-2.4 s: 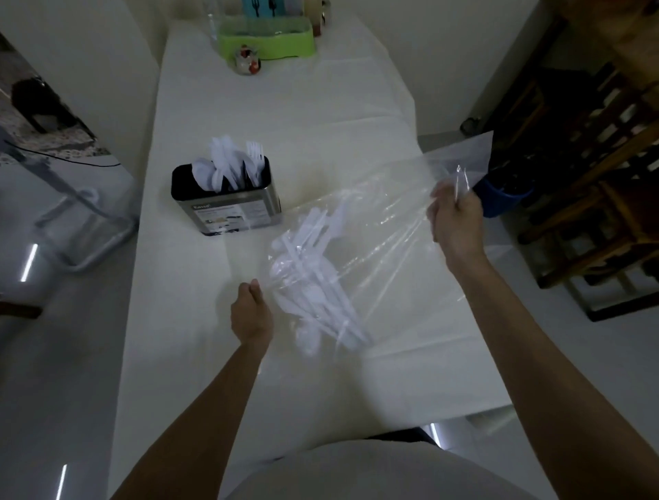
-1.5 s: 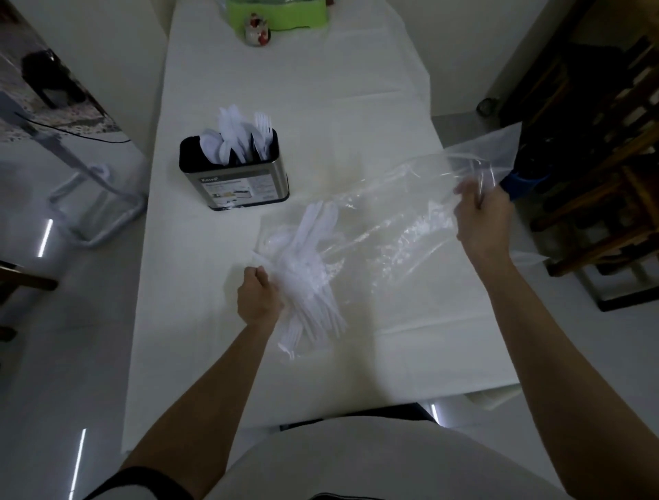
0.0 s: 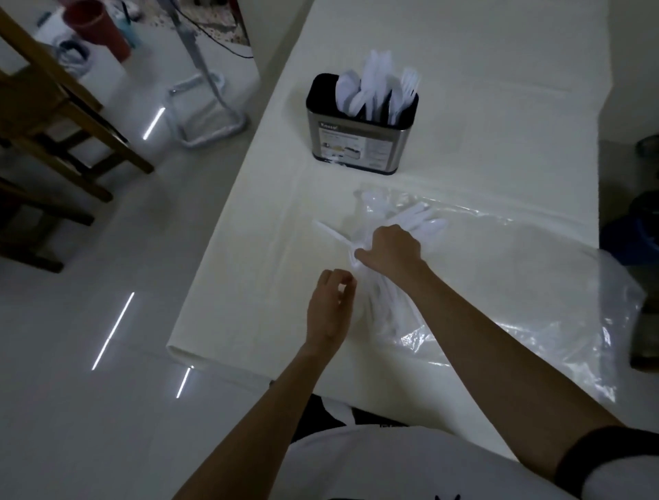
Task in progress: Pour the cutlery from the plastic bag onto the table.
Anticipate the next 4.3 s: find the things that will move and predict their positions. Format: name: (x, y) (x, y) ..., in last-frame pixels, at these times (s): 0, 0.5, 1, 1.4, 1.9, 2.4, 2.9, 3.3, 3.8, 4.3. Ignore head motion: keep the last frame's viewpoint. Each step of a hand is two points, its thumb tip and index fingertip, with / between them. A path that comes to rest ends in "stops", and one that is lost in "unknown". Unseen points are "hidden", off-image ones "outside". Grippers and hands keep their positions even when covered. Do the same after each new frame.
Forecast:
clear plastic bag: (494, 294) (487, 290) (487, 282) (502, 284) (508, 285) (488, 278) (486, 277) (511, 258) (516, 266) (520, 274)
bunch of white plastic cutlery: (389, 263) (370, 251) (381, 252) (392, 265) (379, 261) (339, 252) (303, 239) (306, 250) (302, 253) (317, 251)
left hand: (348, 280)/(352, 281) (342, 279)/(342, 293) (354, 272)/(351, 258) (364, 305)/(412, 262) (371, 287)/(391, 259) (318, 266)/(339, 261) (294, 250)/(310, 245) (295, 258)/(317, 255) (311, 247)/(287, 213) (347, 249)/(328, 214)
right hand: (356, 247)/(375, 250) (396, 278)/(399, 296) (424, 277)/(428, 299) (426, 279)/(426, 303) (427, 277)/(432, 297) (423, 272)/(429, 290) (438, 265)/(441, 284) (476, 266)/(479, 287) (461, 277)/(464, 300) (456, 292)/(459, 314)

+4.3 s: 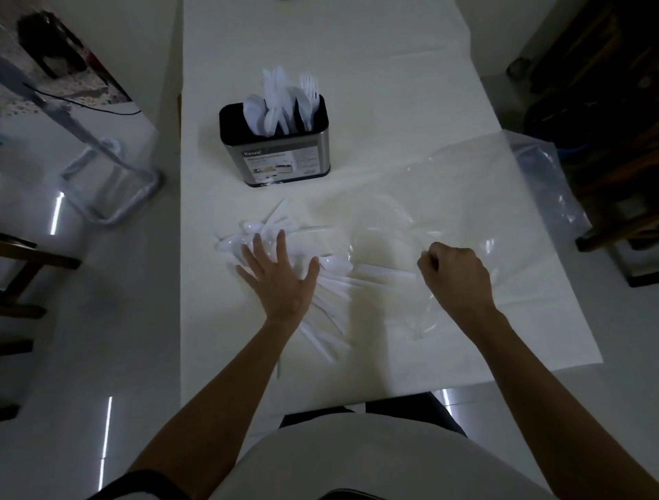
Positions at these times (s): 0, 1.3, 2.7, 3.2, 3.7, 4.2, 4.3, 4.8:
clear plastic bag: (474, 216) (479, 221) (470, 236) (454, 236) (465, 236) (467, 227) (467, 232) (466, 233)
left hand: (319, 259)/(287, 234) (329, 305)/(326, 304) (379, 296)/(362, 289) (395, 304)/(395, 319) (364, 265)/(359, 270) (408, 246)/(404, 248) (414, 249)/(408, 247) (391, 226)/(392, 220)
right hand: (430, 255)/(441, 272) (423, 252)/(440, 270) (426, 219)/(425, 225) (417, 185)/(402, 161) (461, 167)/(465, 170) (507, 138)/(514, 145) (514, 148)/(520, 154) (527, 185)/(524, 186)

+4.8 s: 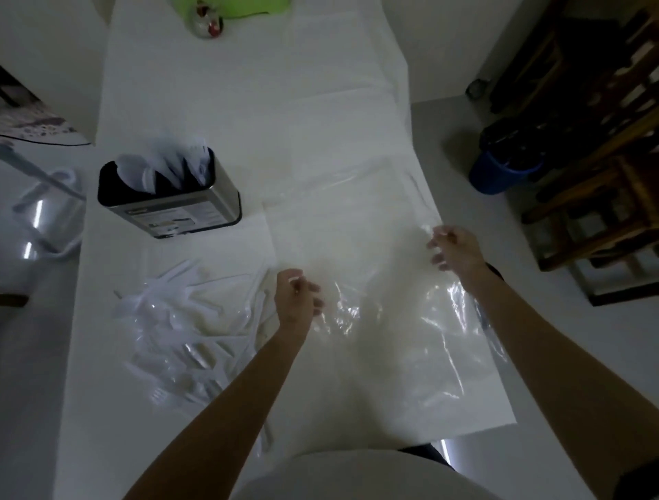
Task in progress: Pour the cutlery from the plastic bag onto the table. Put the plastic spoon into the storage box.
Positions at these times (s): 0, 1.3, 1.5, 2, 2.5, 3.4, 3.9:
clear plastic bag: (376, 283) (342, 176) stops
stack of white plastic spoons: hidden hidden hidden hidden hidden (232, 348) (247, 374)
white plastic spoon: hidden hidden hidden hidden hidden (151, 372) (136, 333)
left hand: (298, 279)/(300, 271) (289, 202)/(273, 201) (287, 198)/(273, 187) (283, 239)/(264, 227) (174, 339)/(172, 322) (150, 365)/(145, 352) (119, 320)/(113, 324)
right hand: (436, 232)/(434, 232) (423, 197)/(419, 202) (425, 202)/(423, 206) (400, 234)/(410, 218) (284, 320)/(285, 317) (223, 290)/(226, 288) (231, 394)/(245, 397)

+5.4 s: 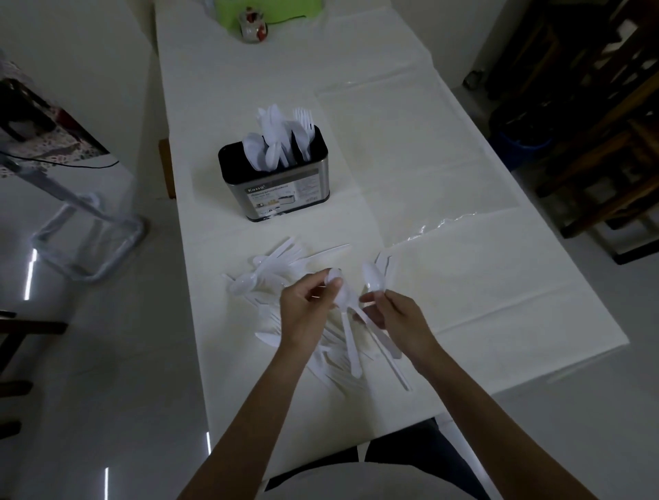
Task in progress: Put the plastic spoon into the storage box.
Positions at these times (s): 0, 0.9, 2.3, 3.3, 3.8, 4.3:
stack of white plastic spoons: (379, 299) (454, 317) (402, 304) (375, 238) (369, 279) (343, 261)
white plastic spoon: (259, 270) (259, 270) (254, 276) (304, 263) (350, 268) hidden
left hand: (337, 280)/(339, 272) (376, 297)/(369, 292) (242, 280)/(225, 295) (283, 241)/(279, 237) (348, 255)/(341, 231) (334, 224)/(328, 235)
right hand: (374, 294)/(357, 306) (446, 316)/(441, 332) (394, 311)/(403, 327) (373, 249)/(365, 262) (357, 270)/(356, 296) (360, 281)/(357, 291)

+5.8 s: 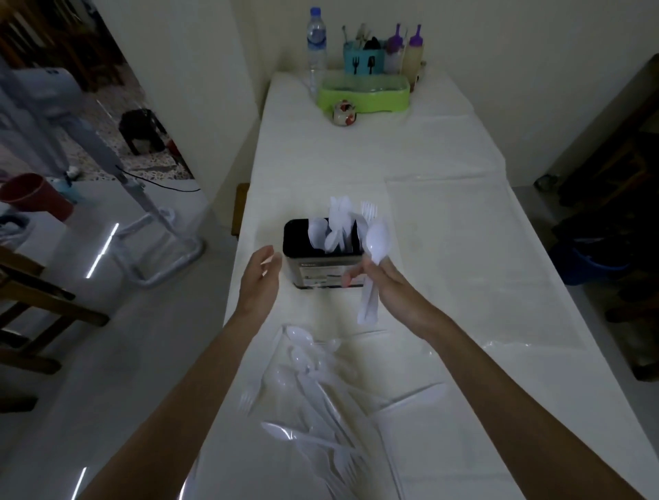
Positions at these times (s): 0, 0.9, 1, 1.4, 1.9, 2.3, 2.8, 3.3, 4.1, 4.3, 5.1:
stack of white plastic spoons: (373, 268) (326, 223) (324, 225) (319, 230) stops
stack of white plastic spoons: (317, 348) (317, 348) (317, 348) (317, 348) (317, 348) (317, 348) (319, 347) (372, 364) (347, 401) (329, 414) (365, 424)
white plastic spoon: (299, 394) (299, 394) (299, 394) (299, 394) (299, 394) (299, 394) (291, 397) (284, 376) (329, 385) (321, 405) hidden
left hand: (277, 253)/(275, 244) (290, 236)/(296, 230) (290, 237)/(295, 229) (290, 238)/(295, 232) (289, 237)/(298, 231) (255, 339)/(264, 332) (296, 362)/(274, 356) (272, 362)/(276, 360) (328, 373)/(324, 339) (321, 387)/(326, 360) (288, 363)/(284, 358)
right hand: (362, 252)/(342, 269) (313, 235)/(321, 227) (315, 238)/(321, 230) (310, 244)/(317, 237) (315, 256)/(319, 223) (339, 335)/(339, 313) (339, 359)/(347, 354) (383, 380)/(374, 382) (348, 404)/(331, 421) (334, 420)/(326, 447) (362, 427)/(363, 444)

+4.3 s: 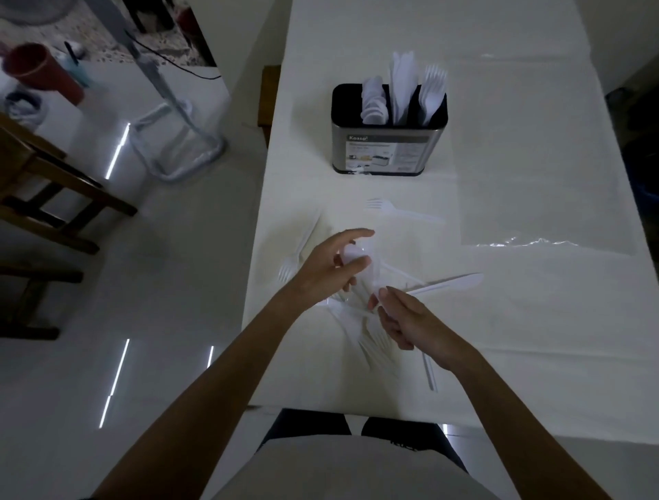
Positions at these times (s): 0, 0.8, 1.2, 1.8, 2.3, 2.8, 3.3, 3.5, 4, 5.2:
stack of white plastic spoons: (374, 280) (401, 298) (404, 275) (435, 248) (431, 268) (402, 296) (437, 295) (436, 304) (448, 294) (368, 327)
white plastic spoon: (351, 257) (351, 257) (352, 249) (376, 217) (397, 267) (398, 291) hidden hidden hidden hidden
white plastic spoon: hidden hidden hidden (363, 300) (363, 300) (362, 296) (361, 293) (364, 300) (405, 257) (364, 316)
left hand: (367, 256)/(373, 233) (327, 242)/(323, 238) (338, 228)/(340, 233) (343, 189)/(343, 185) (381, 231)/(385, 229) (387, 251)/(387, 248) (338, 266)/(359, 261) (345, 288)/(359, 277) (374, 226)/(385, 224) (355, 288)/(367, 265)
right hand: (378, 285)/(368, 308) (399, 300)/(397, 316) (391, 286)/(397, 283) (425, 261)/(424, 276) (419, 278)/(406, 291) (405, 289)/(382, 305) (428, 300)/(424, 327) (429, 307)/(428, 336) (436, 296)/(433, 320) (366, 322)/(356, 358)

